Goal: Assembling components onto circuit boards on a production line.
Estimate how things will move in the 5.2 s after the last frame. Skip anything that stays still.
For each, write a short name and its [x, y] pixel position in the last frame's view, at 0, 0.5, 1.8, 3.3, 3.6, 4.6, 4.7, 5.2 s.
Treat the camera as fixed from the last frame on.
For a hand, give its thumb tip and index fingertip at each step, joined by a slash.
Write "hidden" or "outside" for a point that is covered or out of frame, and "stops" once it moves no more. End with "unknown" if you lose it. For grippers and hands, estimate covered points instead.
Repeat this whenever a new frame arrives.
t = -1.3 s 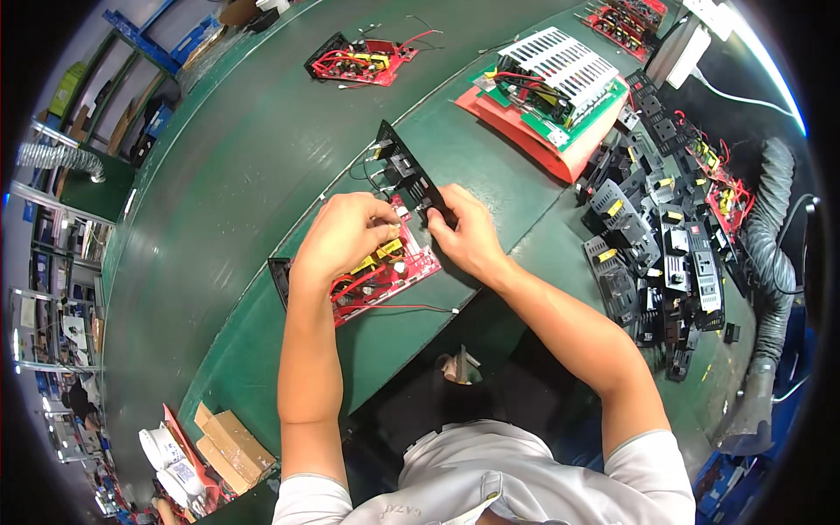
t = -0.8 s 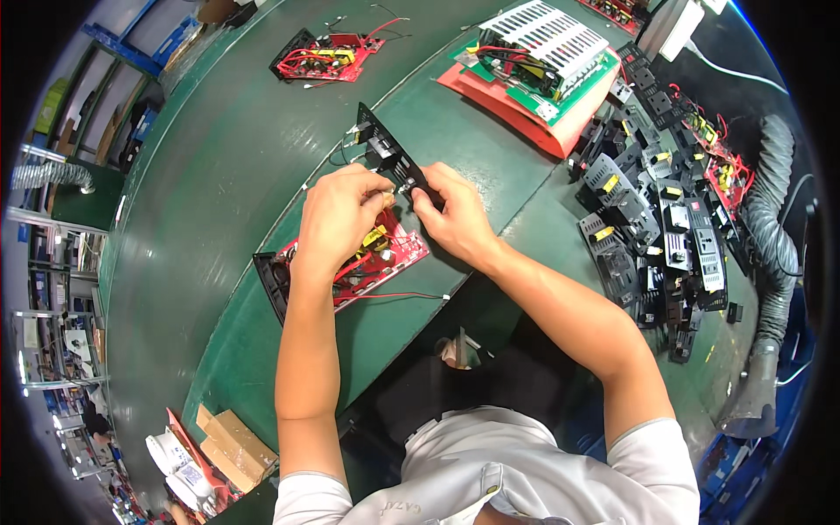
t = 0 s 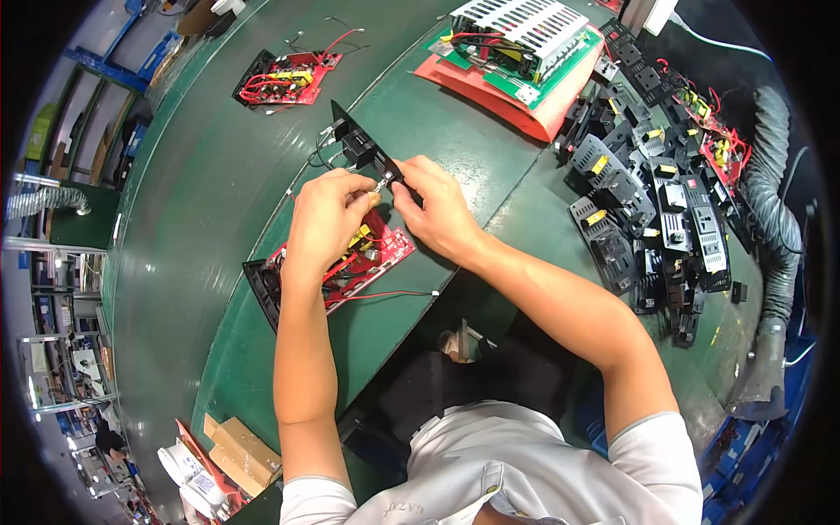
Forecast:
black plastic socket panel: [367, 148] [368, 148] [345, 145] [367, 144] [361, 143] [361, 141] [363, 140] [373, 152]
left hand: [373, 198]/[369, 186] [371, 198]/[369, 187] [370, 148]/[399, 141] [371, 188]/[371, 176] [375, 190]/[373, 177] [373, 184]/[370, 175] [375, 185]/[373, 177] [370, 194]/[363, 182]
right hand: [397, 187]/[386, 163] [396, 189]/[384, 163] [397, 194]/[397, 204] [404, 181]/[396, 154] [401, 181]/[392, 155] [400, 180]/[391, 152] [401, 181]/[392, 154] [396, 190]/[391, 168]

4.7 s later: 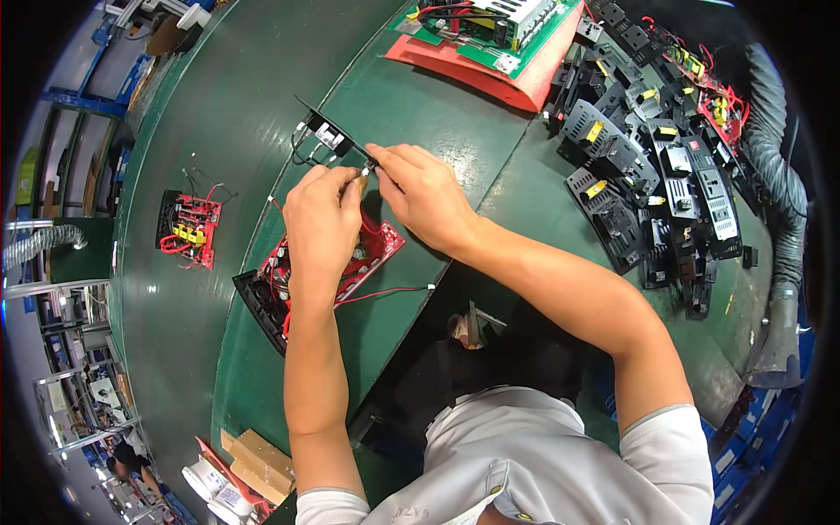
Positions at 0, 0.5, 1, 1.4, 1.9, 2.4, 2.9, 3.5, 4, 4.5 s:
red circuit board with wires and black end plate: [327, 265] [327, 265] [325, 244] [244, 139] [226, 164] stops
black plastic socket panel: [337, 135] [351, 145] [344, 128] [237, 65] [217, 97] stops
red circuit board with wires and black end plate: [189, 228] [189, 228] [189, 228] [189, 228] [178, 288] [191, 307] [118, 274] [340, 227] [323, 248] [323, 248]
left hand: [356, 180]/[353, 172] [352, 191]/[344, 179] [270, 276]/[248, 241] [213, 166]/[198, 158] [173, 254]/[168, 246] [175, 304]/[173, 301] [94, 282]/[78, 273] [275, 245]/[241, 214] [242, 257]/[216, 214] [289, 180]/[304, 183]
right hand: [383, 173]/[369, 146] [380, 182]/[371, 160] [400, 137]/[399, 121] [403, 154]/[399, 135] [414, 157]/[409, 137] [391, 161]/[388, 143] [395, 142]/[390, 125] [429, 108]/[425, 91] [414, 126]/[414, 103] [408, 127]/[407, 109]

